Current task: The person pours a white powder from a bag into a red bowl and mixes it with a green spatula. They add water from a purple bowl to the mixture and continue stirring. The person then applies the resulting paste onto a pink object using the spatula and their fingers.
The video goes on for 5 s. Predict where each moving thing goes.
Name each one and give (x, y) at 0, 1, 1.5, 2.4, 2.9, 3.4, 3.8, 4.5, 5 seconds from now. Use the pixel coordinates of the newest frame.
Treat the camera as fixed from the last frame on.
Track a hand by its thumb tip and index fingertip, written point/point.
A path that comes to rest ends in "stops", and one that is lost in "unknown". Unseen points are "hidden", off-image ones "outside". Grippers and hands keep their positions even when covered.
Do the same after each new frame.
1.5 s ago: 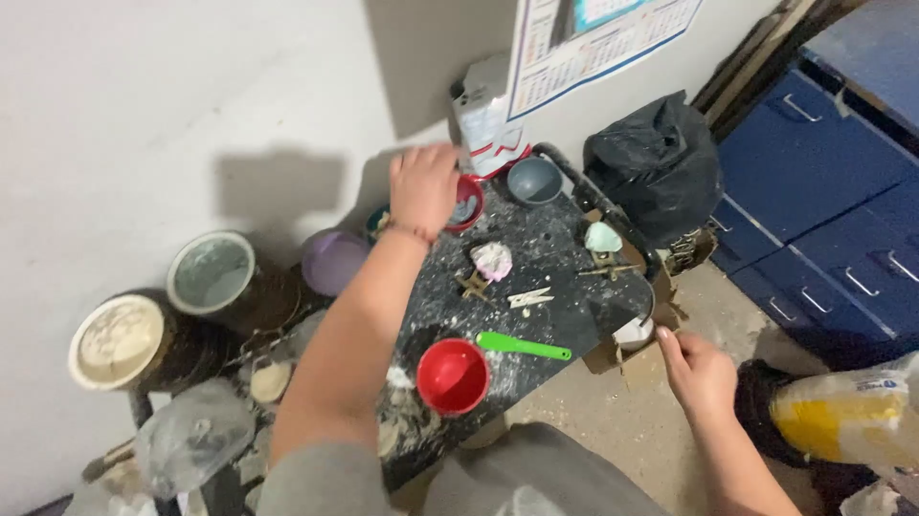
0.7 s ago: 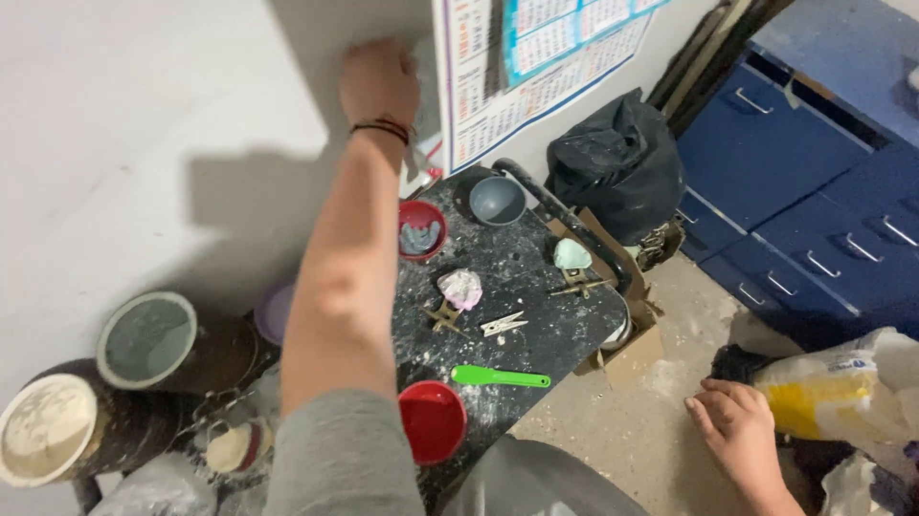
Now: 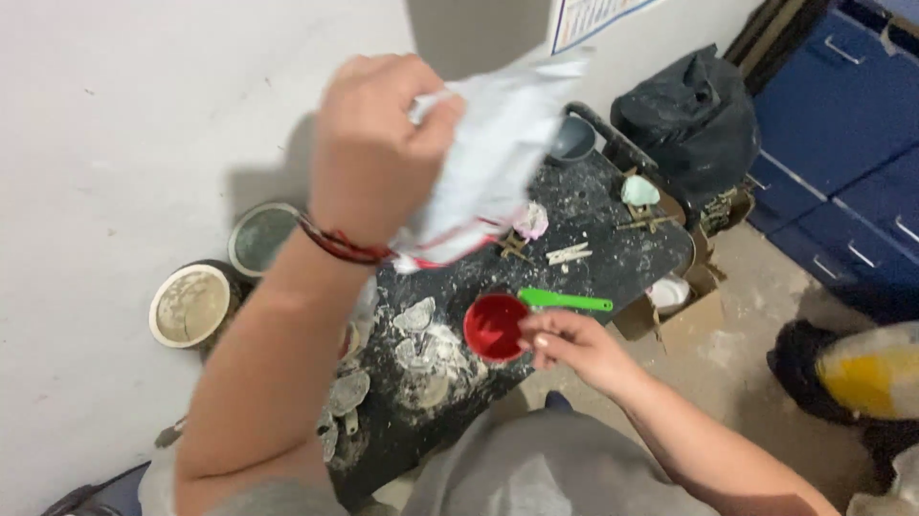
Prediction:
white and red powder bag: (485, 165) (576, 286) (564, 282) (562, 278) stops
left hand: (451, 96)/(437, 109) (493, 305)/(485, 304) (492, 311)/(478, 311) (489, 310)/(470, 312) (487, 311)/(466, 312) (487, 309)/(468, 309) stops
right hand: (534, 342)/(521, 341) (603, 310)/(621, 283) (603, 305)/(617, 273) (606, 298)/(619, 267) (610, 295)/(624, 268) stops

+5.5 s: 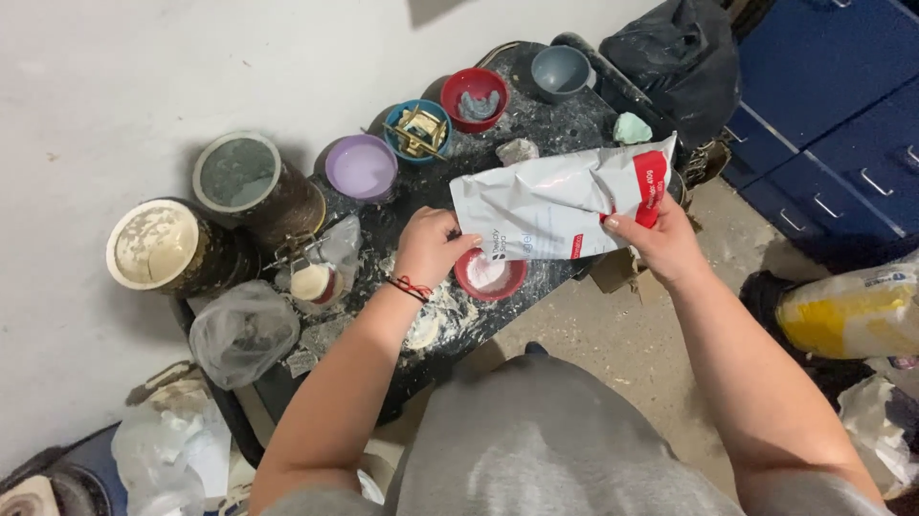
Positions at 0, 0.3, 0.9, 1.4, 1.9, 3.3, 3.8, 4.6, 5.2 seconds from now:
white and red powder bag: (563, 204) (560, 203) (573, 208) (614, 208) (641, 2) (480, 4) stops
red mixing bowl: (490, 271) (490, 271) (490, 271) (490, 271) (490, 271) (467, 257) (385, 323) (350, 316) (434, 270)
purple bowl: (360, 166) (360, 166) (360, 166) (360, 166) (360, 166) (360, 166) (360, 166) (388, 184) (493, 222)
left hand: (481, 240)/(461, 241) (478, 241)/(457, 241) (484, 237)/(465, 236) (575, 179)/(566, 173) outside (416, 271)/(406, 253) (373, 336)/(373, 313) (332, 336)/(341, 310) (418, 288)/(420, 268)
right hand: (601, 225)/(616, 194) (603, 224)/(616, 195) (602, 229)/(619, 203) (606, 259)/(597, 252) (707, 268)/(694, 250) (502, 243)/(495, 260) (420, 225)/(417, 218) (424, 222)/(433, 202) (535, 260)/(555, 237)

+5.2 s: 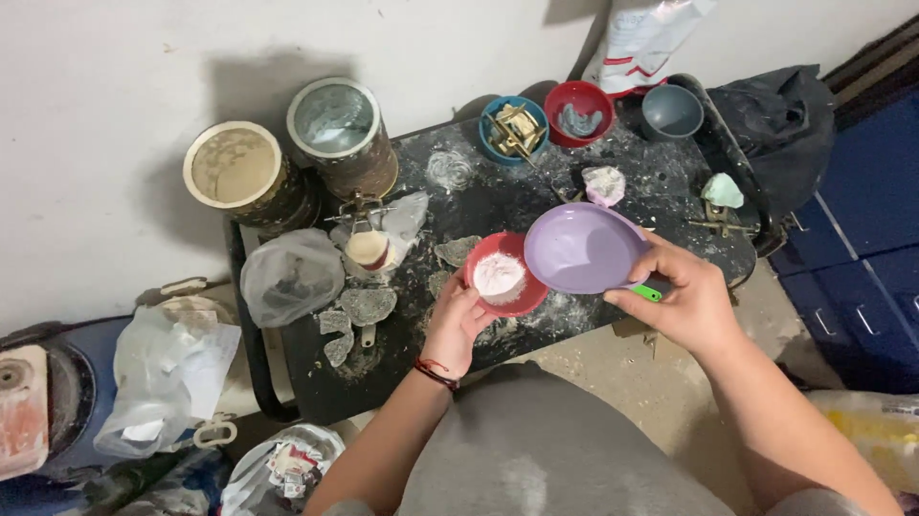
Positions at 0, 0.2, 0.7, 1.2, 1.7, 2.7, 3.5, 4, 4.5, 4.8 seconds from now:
red mixing bowl: (504, 275) (508, 275) (505, 277) (497, 279) (476, 290) (456, 307) (562, 273) (554, 284) (556, 303) (553, 305)
purple bowl: (583, 248) (586, 251) (584, 252) (578, 250) (537, 206) (447, 153) stops
green spatula: (645, 291) (645, 291) (645, 291) (645, 291) (645, 291) (645, 291) (572, 263) (565, 301) (567, 286) (556, 291)
left hand: (476, 286)/(478, 265) (480, 286)/(485, 264) (478, 288)/(483, 267) (469, 289)/(476, 269) (444, 297)/(452, 280) (460, 330)/(459, 307) (526, 262)/(538, 238) (524, 257)/(545, 256) (522, 265)/(548, 262) (522, 263)/(549, 263)
right hand: (608, 297)/(636, 281) (614, 300)/(641, 285) (609, 298)/(637, 286) (607, 298)/(634, 285) (567, 249)/(588, 238) (565, 240)/(564, 219) (623, 266)/(614, 266) (605, 297)/(600, 304) (606, 280)/(602, 288) (594, 283)/(590, 291)

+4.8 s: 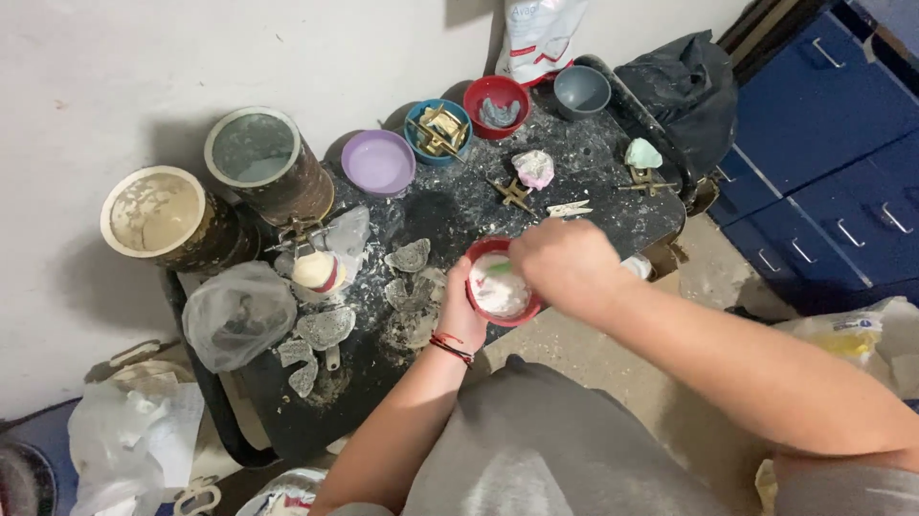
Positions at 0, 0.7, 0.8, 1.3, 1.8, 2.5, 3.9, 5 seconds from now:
red mixing bowl: (500, 281) (497, 280) (490, 278) (479, 272) (413, 277) (388, 275) (448, 271) (385, 306)
purple bowl: (378, 162) (378, 162) (378, 162) (378, 162) (378, 162) (410, 176) (497, 219) (377, 156)
green spatula: (501, 268) (497, 270) (508, 274) (510, 272) (459, 274) (432, 267) (496, 280) (432, 304)
left hand: (469, 251)/(495, 246) (466, 251)/(491, 252) (455, 246)/(485, 247) (443, 250)/(467, 245) (375, 268)/(398, 246) (343, 272)/(365, 252) (413, 258)/(435, 234) (344, 296)/(362, 274)
right hand: (536, 254)/(533, 262) (529, 255)/(529, 264) (536, 260)/(542, 270) (525, 278)/(541, 269) (432, 219)/(427, 191) (439, 220)/(451, 201) (535, 253)/(556, 237) (385, 193)/(402, 189)

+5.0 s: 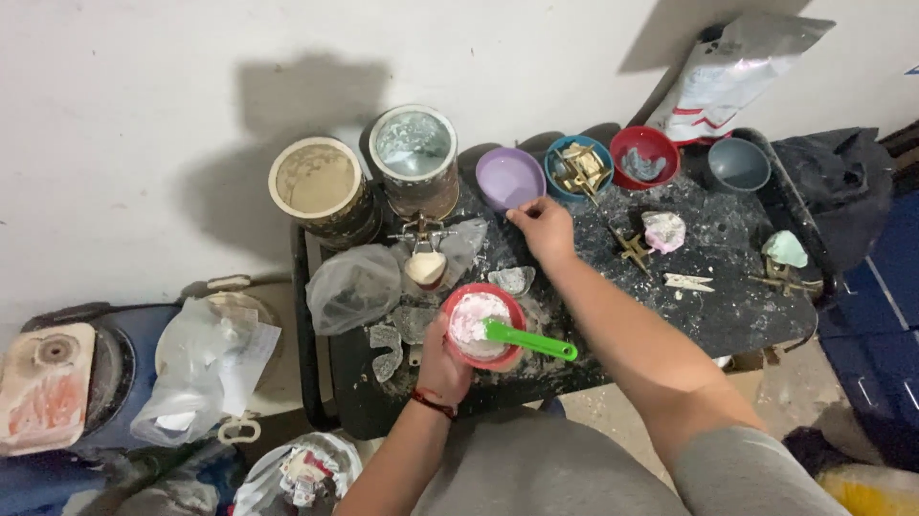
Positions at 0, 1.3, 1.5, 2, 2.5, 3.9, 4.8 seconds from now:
red mixing bowl: (481, 325) (599, 328) (578, 314) (569, 308) (559, 299) (524, 295) (551, 307)
purple bowl: (510, 178) (522, 183) (522, 183) (522, 183) (522, 183) (605, 247) (642, 285)
green spatula: (530, 340) (619, 316) (619, 336) (610, 331) (590, 310) (571, 326) (599, 348)
left hand: (448, 304)/(467, 287) (584, 294)/(601, 283) (556, 286)/(568, 271) (544, 282)/(553, 269) (532, 287)/(536, 263) (488, 274)/(509, 264) (522, 286)/(537, 268)
right hand: (506, 215)/(522, 215) (651, 323)/(665, 336) (642, 343)/(660, 361) (629, 343)/(648, 354) (600, 320)/(615, 327) (619, 300)/(639, 284) (656, 332)/(681, 324)

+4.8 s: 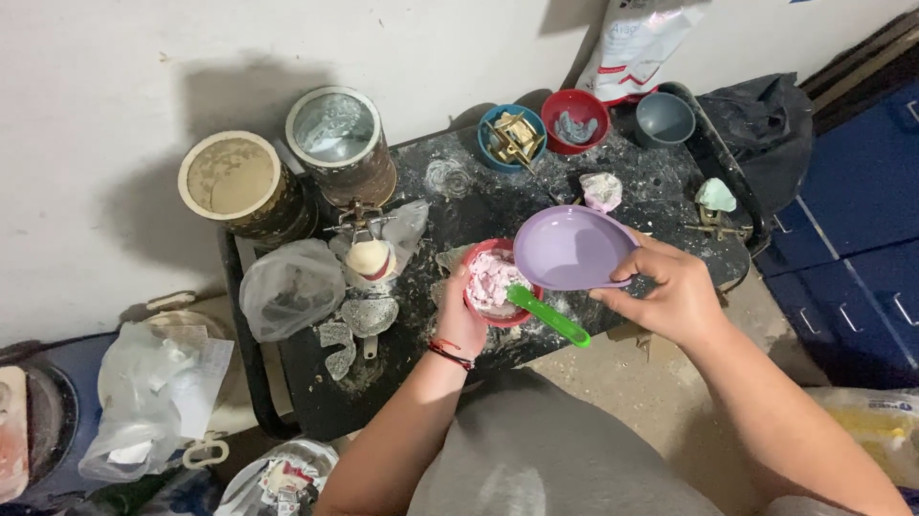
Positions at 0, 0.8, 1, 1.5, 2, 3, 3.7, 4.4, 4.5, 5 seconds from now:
red mixing bowl: (498, 282) (497, 283) (496, 283) (458, 301) (441, 305) (524, 289) (557, 295) (560, 297) (565, 299) (536, 277)
purple bowl: (574, 248) (570, 247) (571, 239) (470, 176) (443, 151) (454, 153) stops
green spatula: (549, 315) (545, 316) (543, 316) (505, 328) (490, 328) (569, 293) (564, 297) (594, 273) (599, 273) (553, 308)
left hand: (467, 265)/(480, 245) (464, 263)/(482, 243) (463, 264)/(480, 243) (427, 284)/(443, 266) (403, 292)/(418, 274) (504, 278)/(512, 247) (542, 270)/(552, 249) (556, 299)/(559, 263) (555, 311)/(559, 250) (524, 258)/(519, 239)
right hand: (598, 292)/(619, 281) (599, 291)/(621, 281) (599, 285)/(618, 277) (480, 217)/(499, 208) (451, 195)/(468, 180) (588, 306)/(603, 315) (584, 303)/(593, 308) (612, 280)/(621, 282) (622, 275)/(626, 269) (559, 321)/(562, 320)

